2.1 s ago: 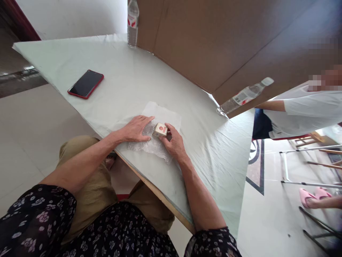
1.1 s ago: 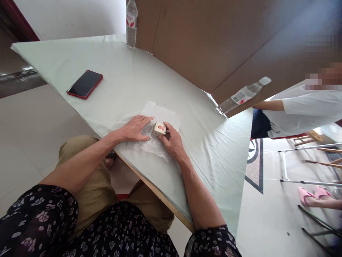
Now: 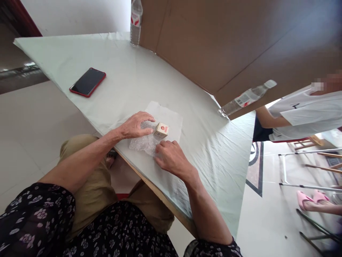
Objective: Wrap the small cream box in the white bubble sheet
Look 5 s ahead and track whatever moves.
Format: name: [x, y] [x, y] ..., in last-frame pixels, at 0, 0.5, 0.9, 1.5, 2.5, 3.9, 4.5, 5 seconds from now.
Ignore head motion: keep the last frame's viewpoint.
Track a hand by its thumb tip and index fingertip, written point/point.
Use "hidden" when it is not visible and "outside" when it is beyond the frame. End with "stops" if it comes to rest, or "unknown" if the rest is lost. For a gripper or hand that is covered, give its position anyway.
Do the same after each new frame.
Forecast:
white bubble wrap sheet: [157, 131] [162, 124] [163, 124] [163, 123] [162, 127] [162, 127] [162, 128] [162, 125]
left hand: [152, 130]/[155, 123] [154, 142]/[158, 134] [159, 128]/[157, 128] [162, 127]/[162, 127] [160, 130]/[160, 131] stops
right hand: [157, 155]/[158, 155] [168, 139]/[165, 141] [173, 130]/[171, 132] [171, 127]/[170, 129] [172, 132]/[170, 132] [169, 132]/[167, 135] [172, 131]/[170, 133] [162, 134]/[161, 134]

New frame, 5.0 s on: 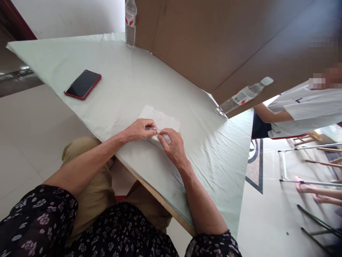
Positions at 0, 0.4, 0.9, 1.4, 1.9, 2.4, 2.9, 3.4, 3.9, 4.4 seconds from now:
white bubble wrap sheet: [159, 126] [157, 126] [156, 125] [156, 124] [158, 123] [162, 123] [164, 126] [166, 126] [167, 133] [166, 132]
left hand: [156, 132]/[156, 133] [145, 124]/[144, 124] [140, 125]/[135, 120] [139, 126]/[135, 127] [143, 128]/[141, 128] [152, 129]/[149, 129] [147, 133]/[157, 133] [156, 135]/[159, 136] [156, 137]/[158, 136] [157, 138]/[160, 136]
right hand: [160, 135]/[158, 135] [158, 135]/[155, 131] [159, 135]/[152, 132] [159, 135]/[152, 132] [159, 135]/[152, 132] [160, 135]/[152, 132] [159, 135]/[158, 127] [159, 135]/[157, 133] [180, 137]/[181, 138] [169, 138]/[177, 126]

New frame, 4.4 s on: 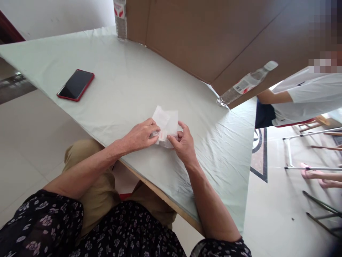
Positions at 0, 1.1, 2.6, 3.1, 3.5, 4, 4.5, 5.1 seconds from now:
white bubble wrap sheet: [166, 128] [163, 125] [162, 122] [163, 133] [159, 139] [162, 136] [161, 133] [160, 134]
left hand: [156, 136]/[159, 134] [158, 136]/[162, 127] [158, 135]/[164, 134] [158, 134]/[157, 121] [151, 141]/[157, 135] [158, 138]/[158, 135] [159, 137]/[158, 122] [158, 132]/[158, 132]
right hand: [168, 135]/[176, 121] [172, 130]/[174, 119] [161, 114]/[164, 116] [163, 134]/[161, 133] [158, 146]/[156, 137] [166, 135]/[162, 129] [168, 129]/[165, 130] [166, 142]/[163, 130]

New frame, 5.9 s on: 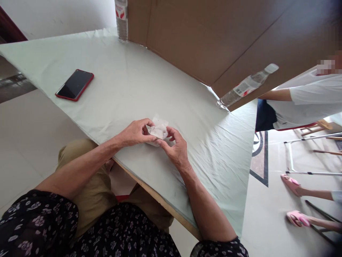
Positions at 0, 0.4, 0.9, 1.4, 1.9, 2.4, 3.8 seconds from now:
left hand: [155, 139]/[154, 129] [156, 141]/[159, 128] [154, 141]/[158, 134] [155, 141]/[159, 133] [157, 139]/[157, 129] [158, 138]/[155, 115] [155, 131]/[159, 127]
right hand: [158, 139]/[165, 128] [156, 141]/[156, 130] [170, 128]/[170, 126] [160, 126]/[162, 127] [158, 135]/[159, 131] [161, 134]/[160, 128] [162, 132]/[158, 131]

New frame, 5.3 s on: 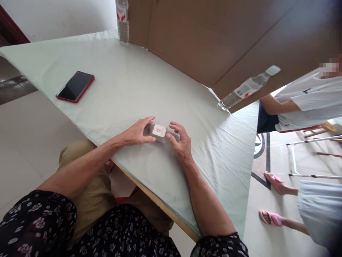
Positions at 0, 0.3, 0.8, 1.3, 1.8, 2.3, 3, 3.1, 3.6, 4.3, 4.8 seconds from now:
small cream box with red logo: [159, 133] [158, 132] [159, 133] [161, 134] [159, 136] [162, 137] [161, 136] [161, 136] [161, 136] [199, 130] [203, 139]
white bubble wrap sheet: [159, 133] [158, 132] [160, 130] [164, 125] [165, 126] [168, 130] [167, 130] [168, 131] [162, 134] [157, 137] [157, 137]
left hand: [155, 140]/[155, 117] [156, 137]/[155, 118] [158, 137]/[156, 118] [157, 142]/[159, 125] [156, 137]/[152, 135] [156, 136]/[157, 132] [154, 134]/[161, 126] [156, 135]/[162, 125] [149, 123]/[146, 129] [139, 142]/[145, 133] [144, 138]/[146, 132]
right hand: [166, 134]/[168, 125] [161, 131]/[160, 128] [165, 117]/[163, 120] [172, 102]/[170, 106] [181, 93]/[177, 96] [171, 125]/[171, 134] [179, 131]/[174, 130] [176, 132]/[171, 130] [159, 172]/[152, 168] [195, 135]/[200, 126] [180, 142]/[182, 134]

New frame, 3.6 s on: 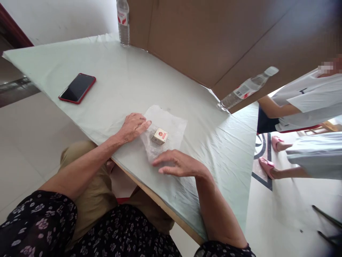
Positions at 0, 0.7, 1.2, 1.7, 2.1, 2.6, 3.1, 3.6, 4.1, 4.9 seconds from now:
small cream box with red logo: [160, 136] [199, 130] [203, 139] [203, 139] [203, 139] [204, 137] [195, 131] [156, 132] stops
white bubble wrap sheet: [163, 134] [158, 137] [157, 137] [157, 136] [157, 137] [155, 135] [155, 135] [155, 135] [155, 135] [160, 124]
left hand: [150, 123]/[147, 130] [139, 142]/[146, 133] [144, 138]/[146, 133] [144, 129]/[144, 128] [139, 126]/[143, 123] [148, 130]/[152, 127] [150, 137]/[152, 130] [144, 132]/[152, 125] [144, 132]/[152, 126] [152, 132]/[154, 128]
right hand: [160, 172]/[153, 167] [195, 135]/[200, 126] [180, 142]/[183, 134] [181, 138]/[181, 129] [180, 139]/[179, 130] [198, 135]/[200, 127] [191, 135]/[196, 125] [157, 142]/[159, 124] [159, 139]/[159, 128] [164, 139]/[161, 142]

